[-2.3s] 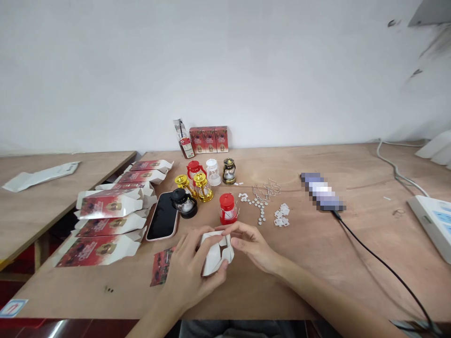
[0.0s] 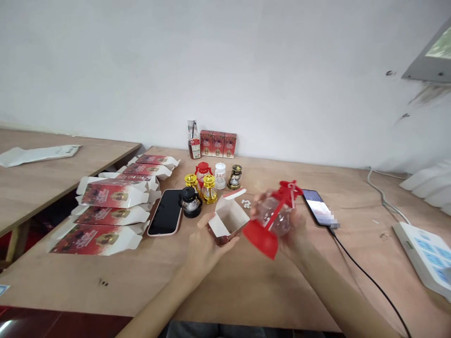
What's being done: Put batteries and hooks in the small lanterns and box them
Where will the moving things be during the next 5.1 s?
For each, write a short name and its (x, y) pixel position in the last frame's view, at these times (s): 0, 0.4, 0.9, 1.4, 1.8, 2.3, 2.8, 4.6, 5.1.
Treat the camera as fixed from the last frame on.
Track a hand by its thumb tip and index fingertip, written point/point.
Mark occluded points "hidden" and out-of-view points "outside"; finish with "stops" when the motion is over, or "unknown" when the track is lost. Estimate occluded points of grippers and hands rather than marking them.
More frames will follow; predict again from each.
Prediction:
red printed lantern box: (228, 223) (229, 223) (229, 222) (233, 223) (241, 222) (241, 222) (241, 221) (241, 146) (241, 146)
small red lantern: (273, 219) (245, 204) (236, 205) (237, 225) (238, 223) hidden hidden hidden hidden
left hand: (230, 236)/(220, 217) (234, 236)/(223, 220) (238, 233)/(225, 221) (238, 239)/(222, 206) (238, 239)/(227, 207) (240, 233)/(240, 210) (240, 235)/(227, 202) (237, 234)/(247, 214) (243, 240)/(243, 222)
right hand: (285, 205)/(260, 195) (239, 199)/(256, 178) (219, 212)/(230, 195) (234, 222)/(234, 222) (263, 205)/(258, 193) (252, 217)/(245, 204) (243, 230)/(235, 221) unknown

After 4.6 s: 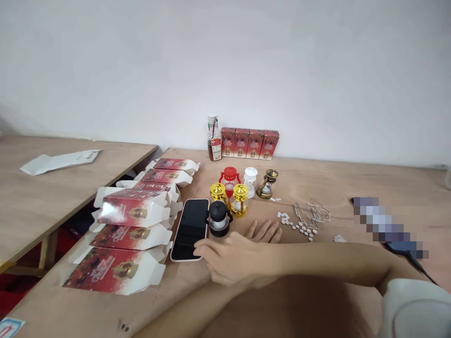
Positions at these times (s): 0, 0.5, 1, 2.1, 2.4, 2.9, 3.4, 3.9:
small black lantern: (219, 219) (218, 218) (252, 233) (264, 230) (265, 232) (267, 238) stops
left hand: (276, 255)/(288, 230) (291, 269)/(284, 241) unknown

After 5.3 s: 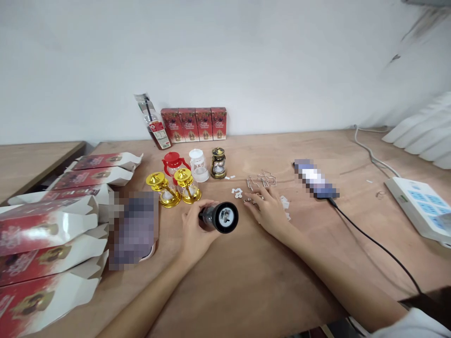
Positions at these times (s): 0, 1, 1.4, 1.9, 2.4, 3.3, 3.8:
small black lantern: (219, 217) (223, 221) (223, 221) (220, 218) (222, 220) (220, 218) (209, 216)
left hand: (224, 223)/(214, 206) (226, 226)/(219, 208) (225, 225)/(219, 207) (224, 223)/(214, 206) (225, 224)/(217, 206) (224, 224)/(213, 206) (220, 218)/(204, 203)
right hand: (248, 200)/(245, 198) (240, 219)/(239, 221) (242, 220)/(237, 221) (251, 200)/(249, 200) (245, 210)/(245, 212) (246, 216)/(236, 209) (254, 189)/(249, 189)

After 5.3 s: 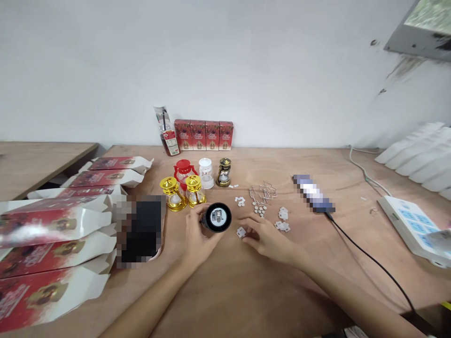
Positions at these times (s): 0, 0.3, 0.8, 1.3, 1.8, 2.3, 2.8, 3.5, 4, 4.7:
small black lantern: (216, 219) (217, 220) (217, 221) (218, 223) (224, 228) (224, 225) (221, 221) stops
white battery cover: (241, 232) (241, 220) (222, 221) (222, 223) (229, 229) (228, 225) (225, 221) (225, 220) (226, 217) (228, 221)
left hand: (221, 223)/(210, 207) (221, 224)/(212, 209) (223, 225)/(214, 211) (224, 228)/(216, 213) (226, 231)/(223, 217) (226, 227)/(219, 214) (222, 225)/(216, 213) stops
right hand: (245, 238)/(235, 229) (245, 225)/(241, 227) (230, 227)/(219, 229) (227, 242)/(220, 229) (229, 241)/(228, 230) (241, 222)/(238, 207) (244, 201)/(243, 199) (240, 196)/(242, 198) (236, 209)/(237, 218) (237, 216)/(232, 219)

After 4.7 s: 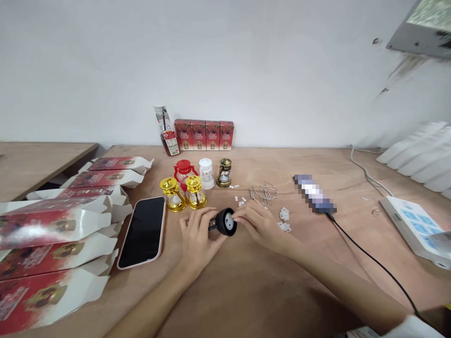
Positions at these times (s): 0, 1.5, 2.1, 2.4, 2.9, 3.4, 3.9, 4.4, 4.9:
white battery cover: (229, 222) (221, 218) stops
thin wire hooks: (264, 193) (263, 193) (263, 192) (267, 194) (266, 192) (266, 195) (264, 198) (263, 203) (263, 202)
right hand: (238, 217)/(233, 220) (266, 192)/(269, 179) (264, 186)/(270, 173) (273, 179)/(274, 180) (289, 173)/(286, 174) (274, 185)/(274, 184) (260, 190)/(266, 179) (260, 185)/(266, 170) (257, 195)/(258, 181)

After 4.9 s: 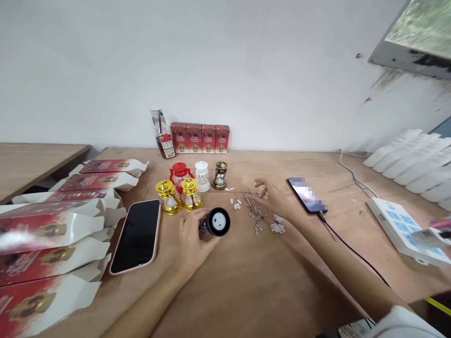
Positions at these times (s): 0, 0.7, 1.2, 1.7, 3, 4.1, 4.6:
small black lantern: (215, 223) (215, 223) (215, 223) (215, 223) (215, 225) (200, 222) (202, 223)
white battery cover: (219, 222) (220, 221) (219, 221) (218, 221) (218, 224) (201, 220) (203, 221)
left hand: (217, 226)/(211, 215) (218, 226)/(211, 215) (217, 225)/(211, 215) (218, 226)/(211, 215) (218, 226)/(211, 215) (207, 224)/(196, 219) (209, 225)/(199, 220)
right hand: (252, 197)/(254, 183) (260, 186)/(254, 196) (269, 179)/(257, 180) (272, 173)/(267, 167) (259, 188)/(252, 183) (267, 179)/(256, 178) (270, 185)/(270, 178)

